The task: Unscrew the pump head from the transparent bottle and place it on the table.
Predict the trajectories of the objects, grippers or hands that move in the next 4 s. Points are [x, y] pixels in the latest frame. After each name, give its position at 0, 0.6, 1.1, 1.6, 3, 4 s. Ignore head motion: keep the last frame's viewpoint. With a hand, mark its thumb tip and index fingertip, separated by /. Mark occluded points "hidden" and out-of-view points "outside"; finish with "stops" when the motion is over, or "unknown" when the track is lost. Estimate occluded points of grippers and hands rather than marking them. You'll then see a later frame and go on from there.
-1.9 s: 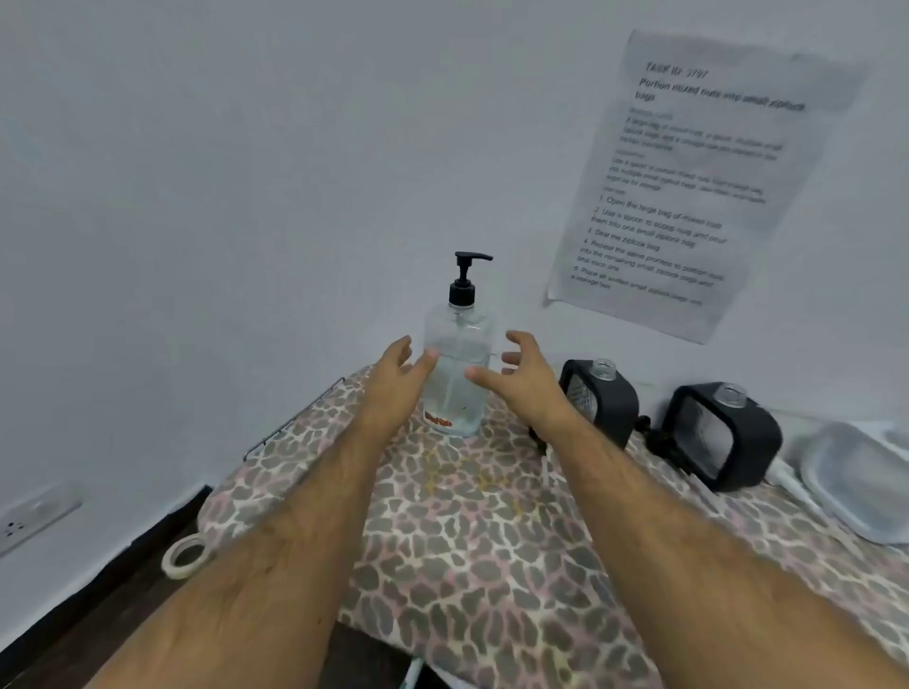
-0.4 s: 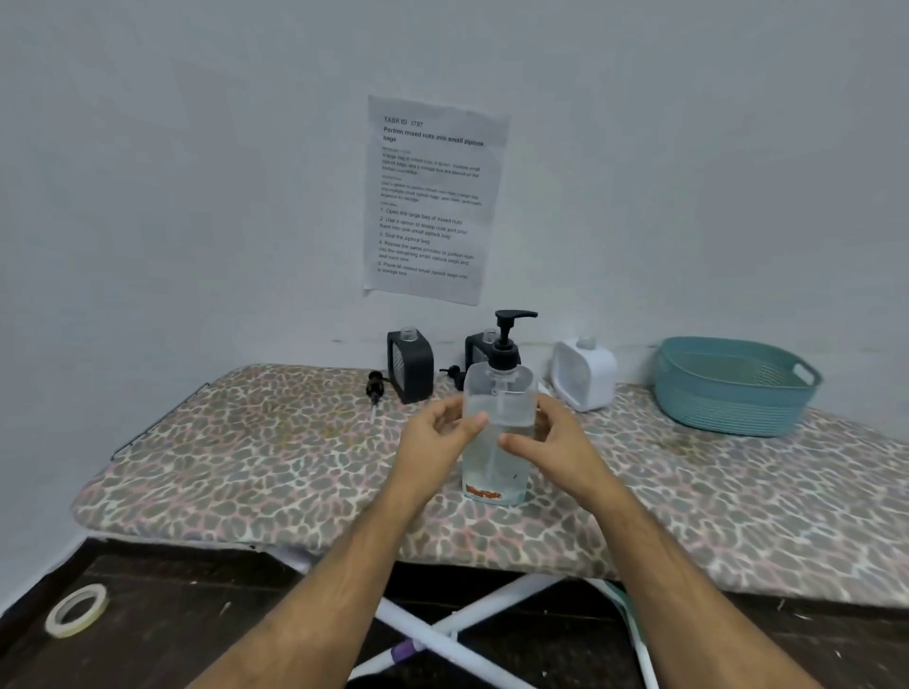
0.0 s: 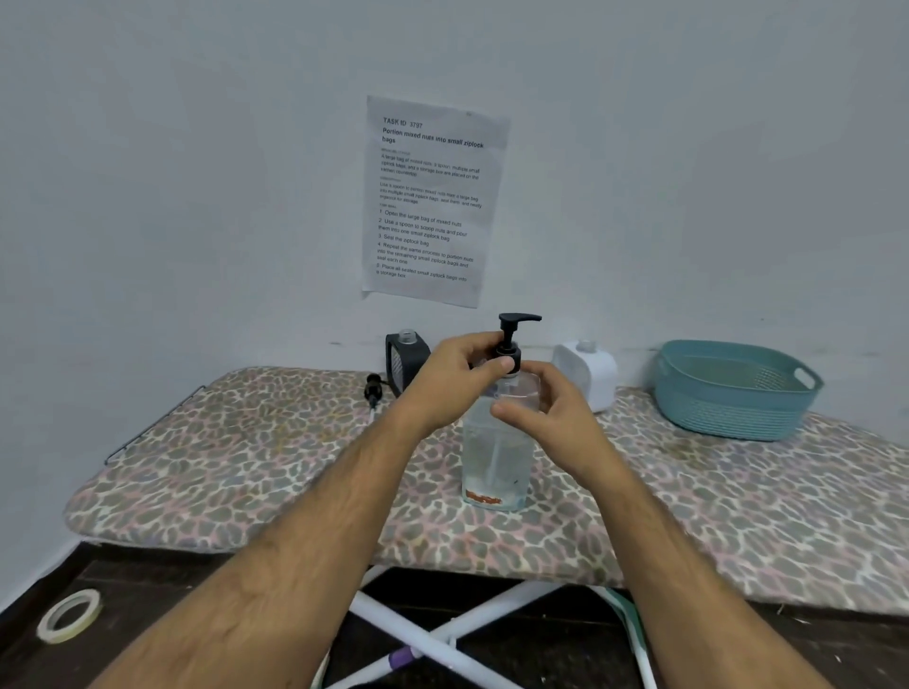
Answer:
black pump head with long tube: [507, 352] [501, 349] [503, 349] [504, 352] [505, 308] [477, 182]
left hand: [508, 358]/[515, 339] [533, 356]/[500, 328] [537, 363]/[498, 308] [493, 362]/[462, 304] [521, 327]/[506, 305] [498, 205]/[475, 178]

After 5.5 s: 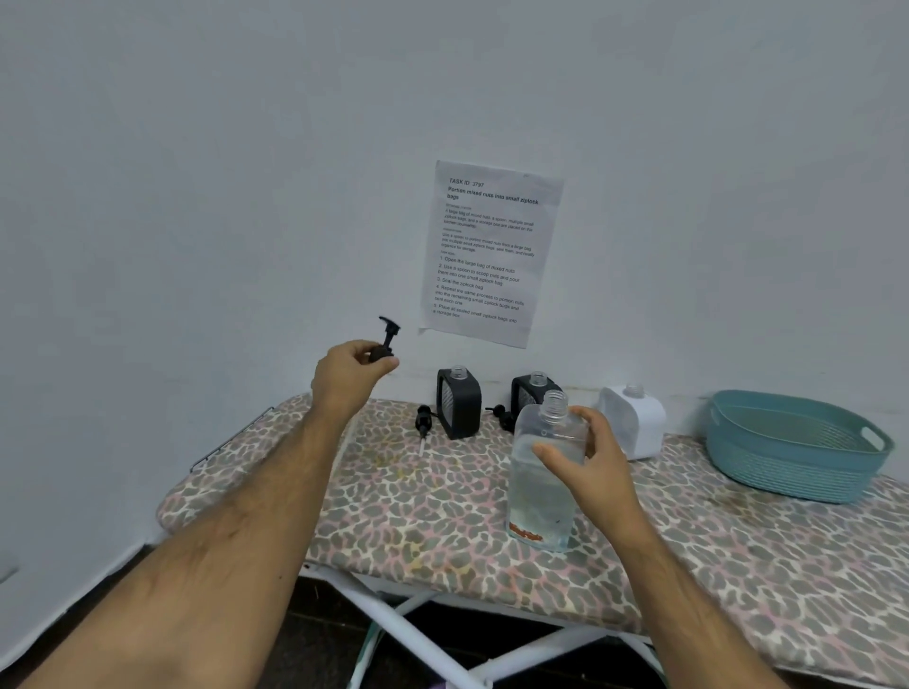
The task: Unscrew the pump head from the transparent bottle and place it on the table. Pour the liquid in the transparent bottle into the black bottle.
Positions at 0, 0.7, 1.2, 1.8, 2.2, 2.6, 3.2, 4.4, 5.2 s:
transparent plastic bottle: [544, 475] [542, 470] [543, 469] [545, 462] [544, 466] [543, 472] [584, 502] [596, 495] [599, 496]
black pump head with long tube: [379, 352] [356, 438] [356, 443] stops
black square bottle: [457, 403] [457, 403] [457, 403] [479, 379] [479, 395] [454, 455] [461, 522] [470, 524] [468, 524]
left hand: [397, 356]/[383, 349] [370, 449]/[357, 448] [419, 408]/[393, 391] [488, 397]/[455, 385] [476, 418]/[455, 396] [460, 462]/[447, 435] [486, 503]/[473, 461] [499, 516]/[485, 460] [500, 516]/[488, 464]
right hand: [537, 446]/[565, 407] [533, 446]/[561, 406] [533, 448]/[562, 407] [535, 448]/[562, 403] [529, 451]/[561, 406] [516, 463]/[552, 416] [540, 491]/[564, 431] [552, 502]/[557, 435] [559, 505]/[558, 437]

